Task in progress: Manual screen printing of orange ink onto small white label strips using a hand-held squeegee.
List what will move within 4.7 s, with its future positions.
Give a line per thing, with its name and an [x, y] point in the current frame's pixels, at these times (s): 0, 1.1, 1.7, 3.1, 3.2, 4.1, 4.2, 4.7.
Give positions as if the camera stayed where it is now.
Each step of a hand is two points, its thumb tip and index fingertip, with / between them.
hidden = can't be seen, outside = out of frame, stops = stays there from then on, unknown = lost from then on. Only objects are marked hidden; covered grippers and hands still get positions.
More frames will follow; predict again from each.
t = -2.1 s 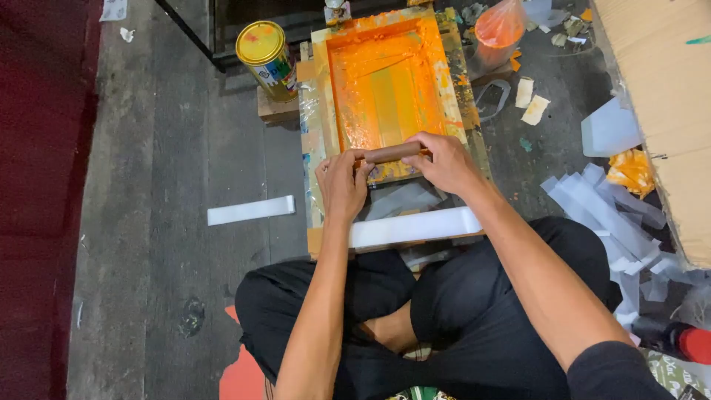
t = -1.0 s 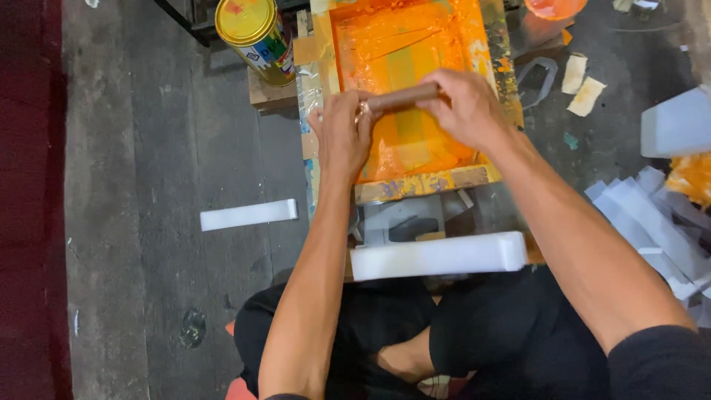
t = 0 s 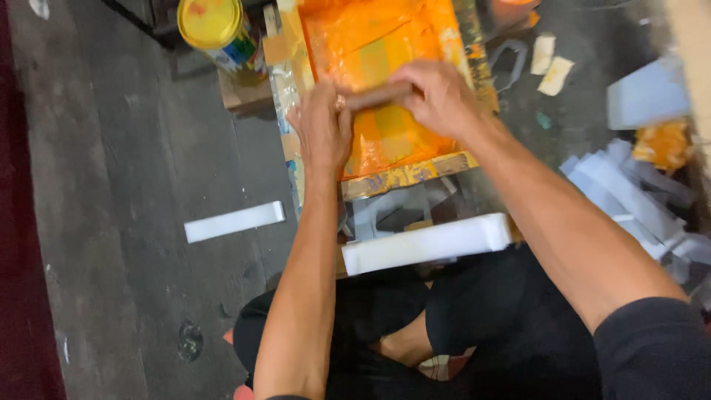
wooden-handled squeegee: [377, 96] [394, 180] [396, 179] [383, 120] [389, 142] [398, 185] [397, 185] [391, 140]
left hand: [344, 110]/[342, 100] [365, 192]/[367, 176] [367, 191]/[369, 177] [353, 133]/[357, 117] [360, 156]/[362, 140] [369, 200]/[368, 186] [369, 199]/[368, 186] [355, 156]/[362, 139]
right hand: [402, 94]/[394, 86] [421, 181]/[411, 169] [417, 179]/[412, 169] [415, 117]/[403, 105] [420, 139]/[409, 129] [419, 191]/[414, 175] [418, 191]/[413, 175] [413, 139]/[409, 128]

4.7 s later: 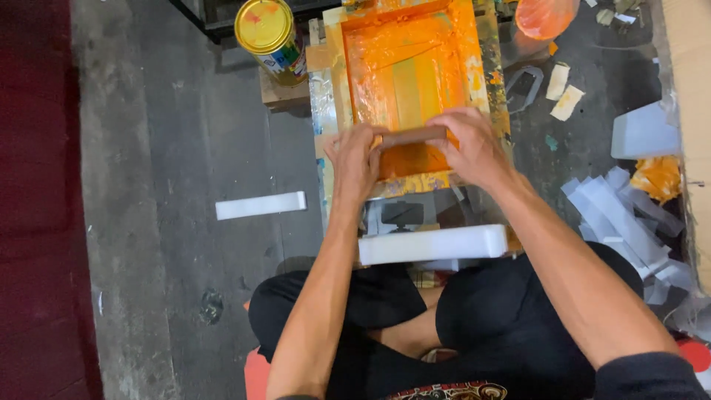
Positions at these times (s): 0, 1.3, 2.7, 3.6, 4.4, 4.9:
wooden-handled squeegee: [412, 137] [419, 182] [399, 68] [411, 162] [410, 180] [405, 113]
left hand: [380, 147]/[388, 132] [389, 191]/[397, 179] [371, 75]/[376, 63] [381, 172]/[388, 159] [387, 192]/[388, 185] [375, 126]/[380, 112]
right hand: [431, 138]/[429, 127] [440, 189]/[434, 177] [416, 74]/[413, 60] [430, 163]/[429, 154] [426, 184]/[429, 177] [424, 118]/[421, 108]

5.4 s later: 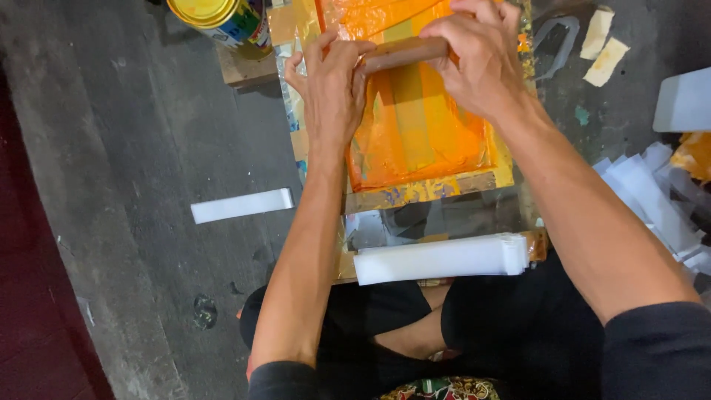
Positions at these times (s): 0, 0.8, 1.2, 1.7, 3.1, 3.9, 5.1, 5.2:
wooden-handled squeegee: [404, 53] [417, 218] [417, 218] [418, 221] [417, 205] [417, 227] [399, 66] [400, 77]
left hand: [365, 64]/[372, 49] [383, 227]/[388, 218] [384, 230]/[386, 221] [384, 232]/[388, 225] [381, 212]/[391, 206] [387, 238]/[389, 231] [362, 78]/[367, 59] [364, 87]/[368, 71]
right hand: [421, 48]/[425, 38] [448, 224]/[441, 211] [438, 224]/[438, 207] [438, 222]/[439, 209] [447, 210]/[441, 195] [435, 233]/[441, 221] [422, 60]/[419, 48] [436, 74]/[421, 59]

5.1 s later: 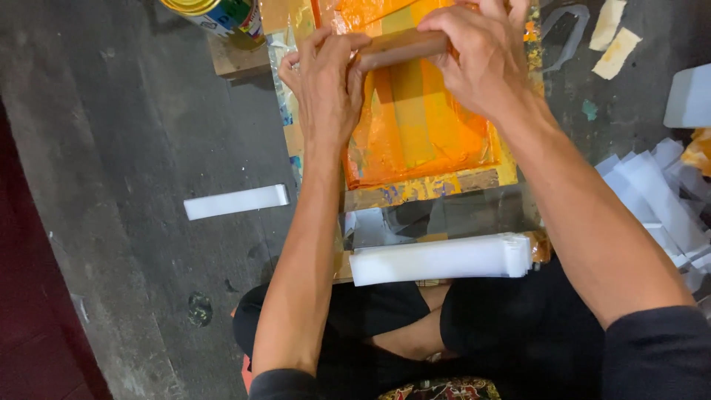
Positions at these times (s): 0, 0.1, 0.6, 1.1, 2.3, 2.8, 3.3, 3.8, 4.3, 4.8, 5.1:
wooden-handled squeegee: [402, 49] [403, 62] [422, 202] [422, 222] [403, 38] [416, 146] [423, 219] [419, 225] [416, 176] [401, 40] [407, 118]
left hand: [361, 63]/[367, 42] [364, 74]/[368, 56] [388, 208]/[389, 198] [386, 232]/[389, 223] [365, 49]/[366, 31] [384, 159]/[390, 139] [386, 230]/[393, 224] [387, 237]/[390, 229] [371, 189]/[386, 183] [356, 50]/[366, 29] [363, 132]/[376, 111]
right hand: [428, 42]/[424, 28] [443, 57]/[427, 41] [462, 203]/[450, 190] [444, 226]/[442, 210] [430, 41]/[428, 19] [454, 138]/[444, 127] [453, 225]/[447, 213] [435, 232]/[447, 222] [455, 168]/[441, 149] [440, 34]/[426, 14] [442, 106]/[427, 95]

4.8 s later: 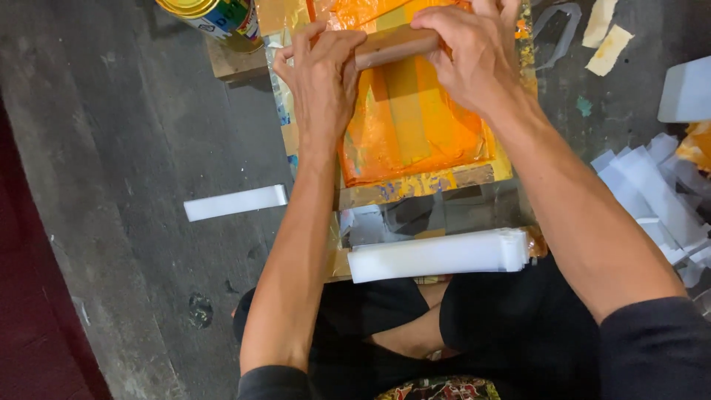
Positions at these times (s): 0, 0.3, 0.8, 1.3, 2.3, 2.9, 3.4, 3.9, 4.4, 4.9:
wooden-handled squeegee: [396, 47] [402, 117] [417, 210] [414, 214] [397, 56] [411, 163] [415, 213] [413, 219] [416, 196] [390, 43]
left hand: [355, 56]/[364, 37] [362, 130]/[373, 110] [379, 218]/[389, 209] [383, 226]/[389, 219] [354, 73]/[362, 46] [379, 177]/[378, 162] [380, 224]/[384, 209] [381, 232]/[385, 221] [375, 205]/[381, 196] [349, 56]/[352, 35]
right hand: [432, 41]/[418, 23] [435, 106]/[420, 96] [448, 216]/[444, 204] [431, 218]/[444, 210] [417, 51]/[418, 36] [449, 158]/[434, 148] [439, 220]/[440, 204] [433, 222]/[435, 203] [438, 199]/[441, 181] [405, 46]/[413, 24]

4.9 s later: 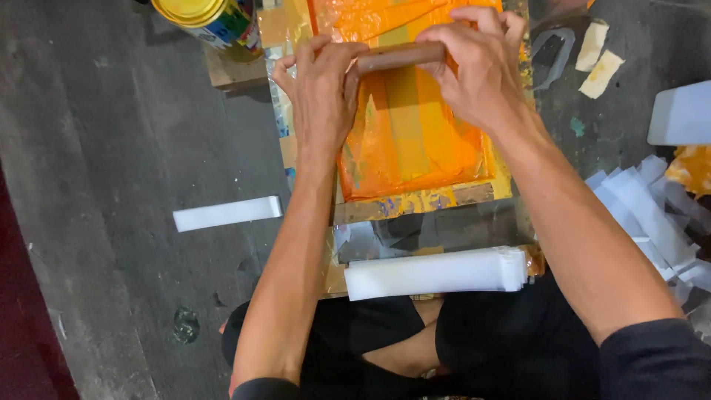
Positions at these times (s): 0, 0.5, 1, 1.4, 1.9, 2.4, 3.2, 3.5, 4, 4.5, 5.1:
wooden-handled squeegee: [400, 57] [409, 153] [415, 223] [415, 223] [422, 225] [399, 59] [410, 207] [414, 224] [412, 223] [418, 217] [383, 64]
left hand: [360, 67]/[364, 48] [367, 159]/[383, 149] [379, 232]/[384, 223] [382, 237]/[381, 231] [377, 234]/[387, 227] [365, 67]/[362, 51] [368, 214]/[380, 201] [378, 235]/[384, 226] [378, 237]/[379, 231] [378, 231]/[381, 225] [340, 76]/[344, 55]
right hand: [414, 60]/[422, 40] [452, 151]/[436, 132] [441, 231]/[442, 219] [435, 229]/[443, 217] [455, 220]/[443, 210] [423, 59]/[418, 46] [444, 212]/[434, 197] [439, 230]/[437, 217] [430, 228]/[436, 214] [436, 218]/[444, 204] [402, 59]/[412, 41]

